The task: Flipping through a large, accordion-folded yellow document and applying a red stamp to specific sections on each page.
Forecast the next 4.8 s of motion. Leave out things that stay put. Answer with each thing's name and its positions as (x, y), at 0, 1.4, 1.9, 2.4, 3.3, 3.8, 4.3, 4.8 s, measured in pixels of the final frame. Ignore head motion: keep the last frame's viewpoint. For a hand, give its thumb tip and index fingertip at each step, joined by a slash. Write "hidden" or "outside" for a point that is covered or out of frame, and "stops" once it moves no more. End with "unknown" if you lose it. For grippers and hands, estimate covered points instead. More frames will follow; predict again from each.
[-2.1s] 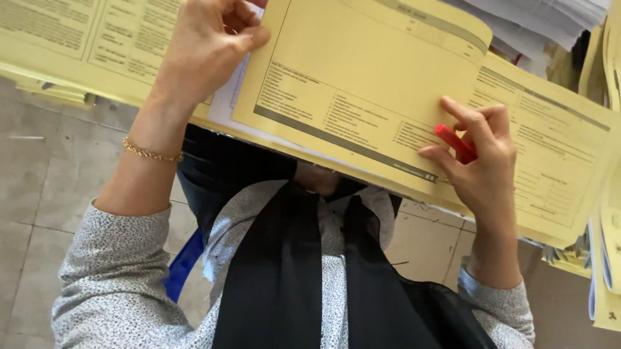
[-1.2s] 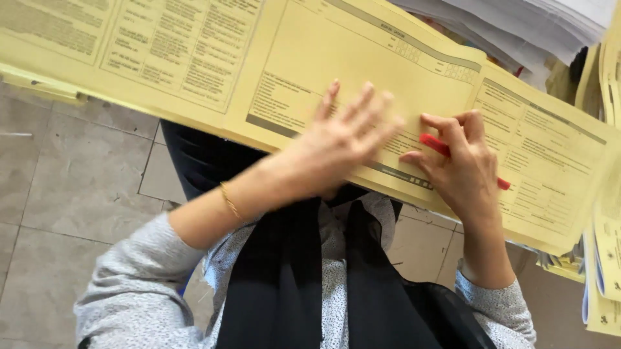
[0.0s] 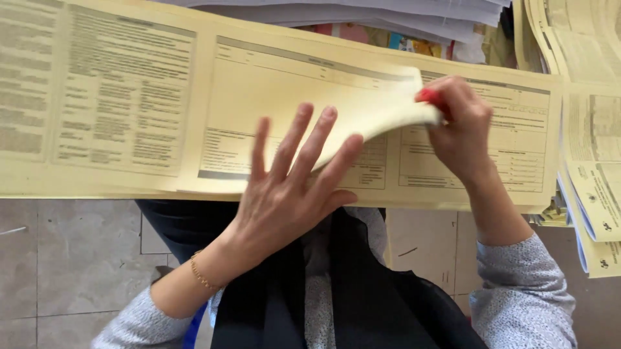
red pen-shaped tool: (433, 100) (536, 165) (533, 163) (539, 159) (545, 149) (556, 162) (587, 172) (600, 152)
long yellow form sheet: (291, 111) (604, 161) stops
white printed form sheets: hidden hidden hidden outside (312, 143) (327, 142) (354, 115) (341, 93)
right hand: (415, 99)/(423, 100) (531, 151)/(531, 146) (533, 155)/(530, 146) (535, 152)/(531, 144) (507, 146)/(527, 147) (530, 155)/(546, 160) (571, 143)/(595, 159) (567, 139)/(590, 145)

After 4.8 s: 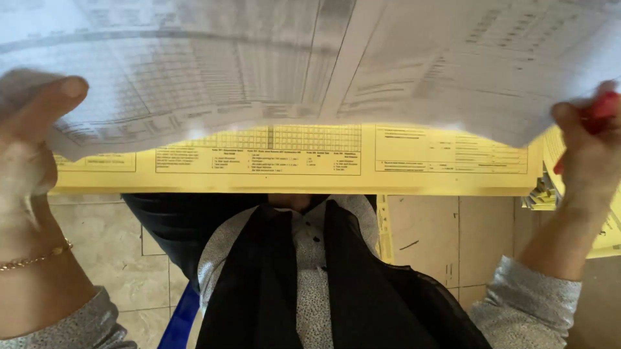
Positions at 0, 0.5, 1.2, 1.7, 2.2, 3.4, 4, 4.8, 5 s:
red pen-shaped tool: (594, 118) (578, 170) (568, 166) (568, 167) (568, 165) (528, 149) (544, 154) (606, 183) (515, 162)
long yellow form sheet: (262, 160) (262, 160) (262, 160) (262, 160) (262, 160) (498, 122) (490, 124) (469, 120) (467, 113)
white printed form sheets: (320, 68) (381, 108) (368, 107) (371, 110) (367, 105) (329, 105) (332, 117) (321, 110) (315, 105)
left hand: (89, 80)/(29, 122) (310, 144)/(301, 97) (321, 148)/(311, 113) (322, 150)/(312, 114) (320, 150)/(310, 114) (447, 126)/(438, 127) (484, 123)/(474, 133) (451, 114)/(445, 130) (450, 113)/(449, 121)
right hand: (560, 108)/(583, 112) (565, 134)/(575, 130) (548, 136)/(556, 134) (550, 138)/(560, 132) (546, 139)/(560, 134) (486, 143)/(508, 106) (495, 143)/(511, 118) (539, 143)/(543, 137) (478, 147)/(494, 122)

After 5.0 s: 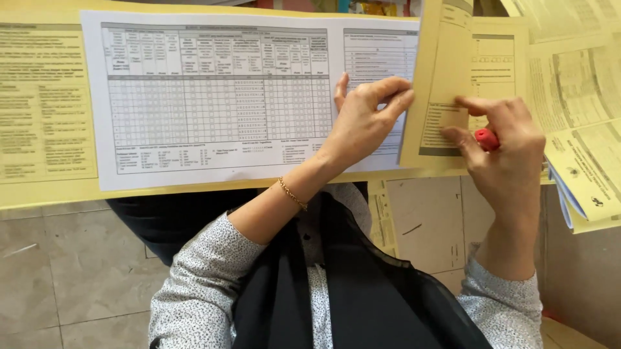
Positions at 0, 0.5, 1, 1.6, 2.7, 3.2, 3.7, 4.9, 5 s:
red pen-shaped tool: (487, 140) (495, 139) (490, 142) (475, 148) (341, 112) (337, 112) (357, 124) (314, 156) (313, 156)
long yellow form sheet: (437, 92) (450, 99) (452, 101) (455, 93) (258, 94) (259, 93) (260, 96) (254, 93) (243, 96)
white printed form sheets: (277, 97) (285, 98) (288, 98) (286, 101) (103, 155) hidden hidden hidden hidden
left hand: (414, 94)/(416, 102) (431, 94)/(436, 100) (439, 97)/(443, 106) (441, 102)/(440, 101) (94, 104)/(96, 82) (96, 107)/(94, 84) (151, 109)/(88, 71) (98, 114)/(68, 76) (114, 117)/(93, 61)
right hand: (449, 127)/(463, 100) (450, 125)/(463, 103) (445, 145)/(467, 108) (430, 136)/(440, 119) (316, 124)/(312, 79) (313, 128)/(306, 80) (300, 129)/(298, 107) (272, 157)/(262, 150) (268, 160)/(262, 151)

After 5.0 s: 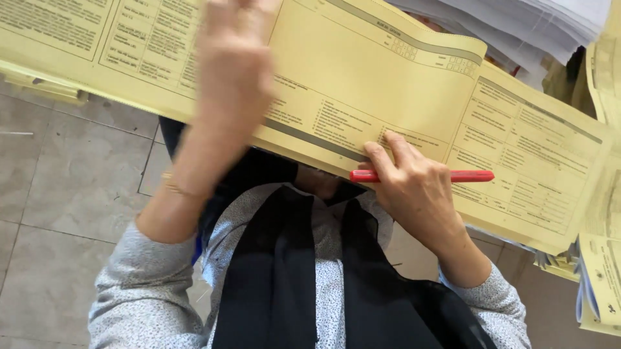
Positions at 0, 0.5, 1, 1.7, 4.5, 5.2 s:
red pen-shaped tool: (422, 175) (421, 166) (480, 148) (465, 193) (601, 207) (580, 235)
long yellow form sheet: (344, 87) (356, 82) (365, 80) (371, 80) outside outside
white printed form sheets: hidden hidden hidden hidden outside (420, 98)
left hand: (262, 61)/(284, 3) (389, 123)/(403, 78) (389, 127)/(406, 82) (378, 190)/(408, 108) (533, 1)/outside (350, 81)/(346, 57)
right hand: (373, 161)/(372, 150) (377, 164)/(383, 148) (443, 127)/(440, 121) (437, 184)/(426, 173) (575, 184)/(558, 185) (553, 202)/(561, 200)

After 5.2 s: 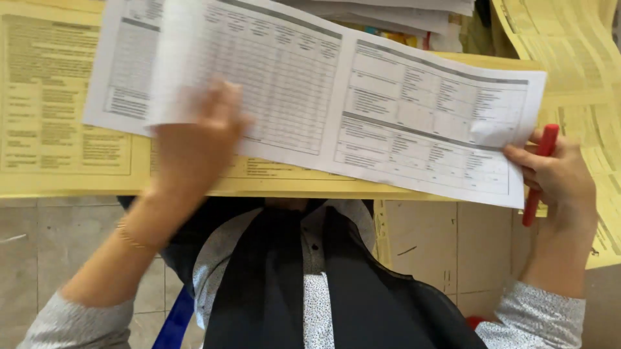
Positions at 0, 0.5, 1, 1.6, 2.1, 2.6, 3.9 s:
red pen-shaped tool: (540, 174) (563, 177) (584, 179) (566, 181) (567, 180) (568, 180) (534, 144)
long yellow form sheet: (257, 176) (257, 176) (257, 176) (257, 176) (257, 176) (257, 176) (496, 112)
white printed form sheets: (325, 97) (367, 66) (352, 78) (369, 111) (369, 111) (371, 110) (317, 111)
left hand: (244, 107)/(230, 87) (104, 15)/(86, 23) (126, 53)/(114, 31) (300, 140)/(287, 104) (302, 136)/(292, 101) (302, 137)/(290, 102) (481, 123)/(475, 130)

